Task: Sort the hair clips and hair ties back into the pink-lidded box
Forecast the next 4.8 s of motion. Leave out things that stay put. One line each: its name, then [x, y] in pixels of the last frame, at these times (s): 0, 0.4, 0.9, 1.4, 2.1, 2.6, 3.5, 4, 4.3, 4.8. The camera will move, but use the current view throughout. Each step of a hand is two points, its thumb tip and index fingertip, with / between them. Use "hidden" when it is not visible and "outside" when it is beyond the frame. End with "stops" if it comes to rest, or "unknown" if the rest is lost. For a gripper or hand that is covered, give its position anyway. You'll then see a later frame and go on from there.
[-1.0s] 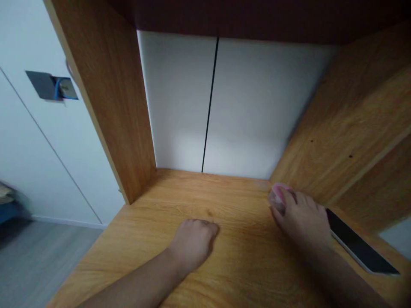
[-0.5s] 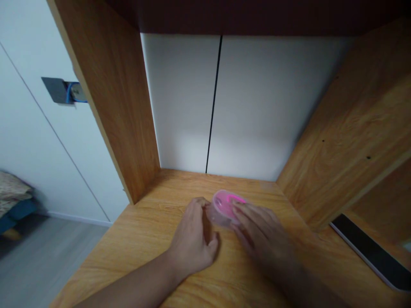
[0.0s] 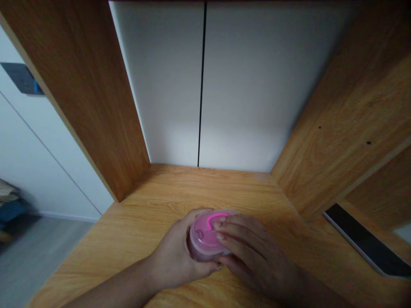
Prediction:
clear plastic box with pink handle: [211, 234] [210, 238] [211, 236] [215, 248] [214, 247] [213, 231] [214, 226] [213, 223] stops
pink oval tray: hidden hidden hidden hidden hidden hidden [214, 229] [213, 221] stops
left hand: [220, 269]/[215, 215] [220, 269]/[206, 225] [220, 262]/[203, 226] [220, 272]/[210, 232] [220, 276]/[206, 240] [214, 251]/[209, 217] [214, 244]/[190, 194] [210, 239]/[191, 195] [210, 240]/[195, 199] [209, 238]/[198, 201]
right hand: [226, 256]/[217, 241] [220, 253]/[213, 222] [226, 250]/[208, 232] [229, 263]/[211, 220] [226, 262]/[213, 216] [231, 252]/[218, 217] [242, 213]/[248, 201] [231, 219]/[227, 200] [223, 233]/[222, 207] [220, 232]/[221, 209]

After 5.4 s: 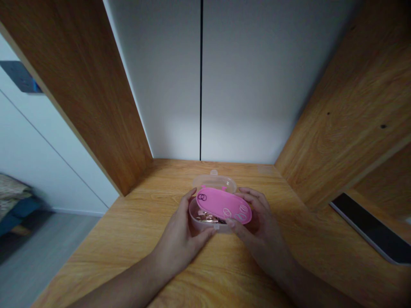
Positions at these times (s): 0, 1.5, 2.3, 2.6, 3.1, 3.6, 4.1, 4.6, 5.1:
clear plastic box with pink handle: [215, 212] [224, 199] stops
pink oval tray: [223, 205] [168, 199] [165, 203] [167, 203] [173, 202] [172, 208] [179, 194] stops
bunch of gold hair clips: [206, 216] [217, 205] [217, 206] [217, 206] [216, 205] [216, 205] [219, 207] stops
bunch of small hair ties: [236, 212] [173, 211] [169, 218] [170, 220] [177, 225] stops
left hand: [214, 227]/[200, 190] [152, 183]/[165, 175] [152, 181]/[166, 178] [157, 182]/[168, 177] [168, 188]/[177, 180] [161, 201]/[177, 184] [160, 188]/[155, 180] [241, 304]/[263, 280] outside/[266, 292]
right hand: [229, 216]/[234, 198] [229, 216]/[223, 210] [229, 217]/[224, 211] [229, 217]/[224, 210] [230, 217]/[224, 209] [229, 220]/[223, 209] [236, 211]/[227, 207] [248, 201]/[235, 202] [246, 202]/[231, 202]

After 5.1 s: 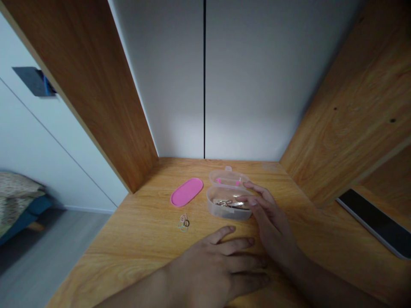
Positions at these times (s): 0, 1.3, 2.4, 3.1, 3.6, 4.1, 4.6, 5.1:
clear plastic box with pink handle: [229, 198] [231, 197] [225, 199] [221, 206] stops
black hair clip: hidden hidden [237, 209] [233, 218] [233, 219] [233, 222] stops
bunch of gold hair clips: [224, 204] [227, 203] [219, 206] [214, 219] stops
left hand: [250, 303]/[272, 284] [261, 300]/[264, 284] [204, 226]/[199, 188] [209, 238]/[214, 200] [206, 235]/[211, 198] [209, 234]/[209, 193] stops
right hand: [251, 198]/[236, 199] [256, 194]/[237, 195] [235, 204]/[234, 186] [228, 222]/[233, 188] [230, 223]/[234, 188] [233, 214]/[236, 185] [236, 211]/[236, 186] [236, 208]/[235, 186]

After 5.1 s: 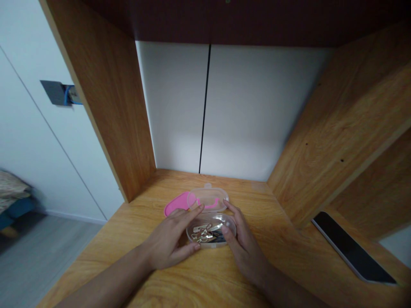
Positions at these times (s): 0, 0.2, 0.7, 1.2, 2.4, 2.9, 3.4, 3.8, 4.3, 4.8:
clear plastic box with pink handle: [210, 222] [210, 222] [210, 222] [210, 222] [209, 220] [209, 221] [203, 222] [200, 223] stops
black hair clip: [218, 237] [218, 237] [218, 237] [219, 236] [217, 231] [216, 228] [212, 229] [210, 234] [208, 239] [206, 245]
bunch of gold hair clips: [204, 234] [203, 234] [203, 235] [202, 235] [200, 227] [200, 226] [198, 227] [196, 231] [193, 237] [191, 244]
left hand: [197, 246]/[200, 207] [197, 246]/[201, 206] [199, 247]/[202, 207] [199, 247]/[203, 207] [193, 244]/[190, 197] [192, 245]/[189, 209] [187, 247]/[198, 215] [185, 239]/[195, 212] [185, 235]/[195, 209] [184, 234]/[196, 206]
right hand: [223, 224]/[224, 203] [223, 224]/[224, 203] [223, 222]/[221, 203] [223, 222]/[221, 203] [226, 221]/[222, 206] [230, 221]/[223, 214] [225, 228]/[215, 221] [223, 237]/[210, 237] [222, 245]/[210, 251] [223, 245]/[210, 250]

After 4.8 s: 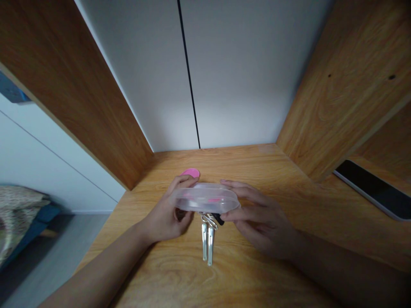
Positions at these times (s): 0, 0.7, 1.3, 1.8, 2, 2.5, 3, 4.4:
clear plastic box with pink handle: [207, 198] [211, 192] [207, 183] [213, 180] [215, 179] [232, 171] [234, 170] [222, 176]
left hand: [192, 210]/[199, 180] [191, 199]/[191, 176] [184, 190]/[189, 176] [193, 197]/[193, 178] [201, 204]/[199, 182] [188, 190]/[191, 178] [185, 186]/[188, 179] [177, 178]/[177, 175]
right hand: [236, 213]/[221, 221] [243, 206]/[225, 202] [237, 205]/[233, 177] [231, 204]/[233, 171] [229, 198]/[224, 176] [243, 185]/[245, 160] [240, 183]/[242, 168] [265, 173]/[271, 191]

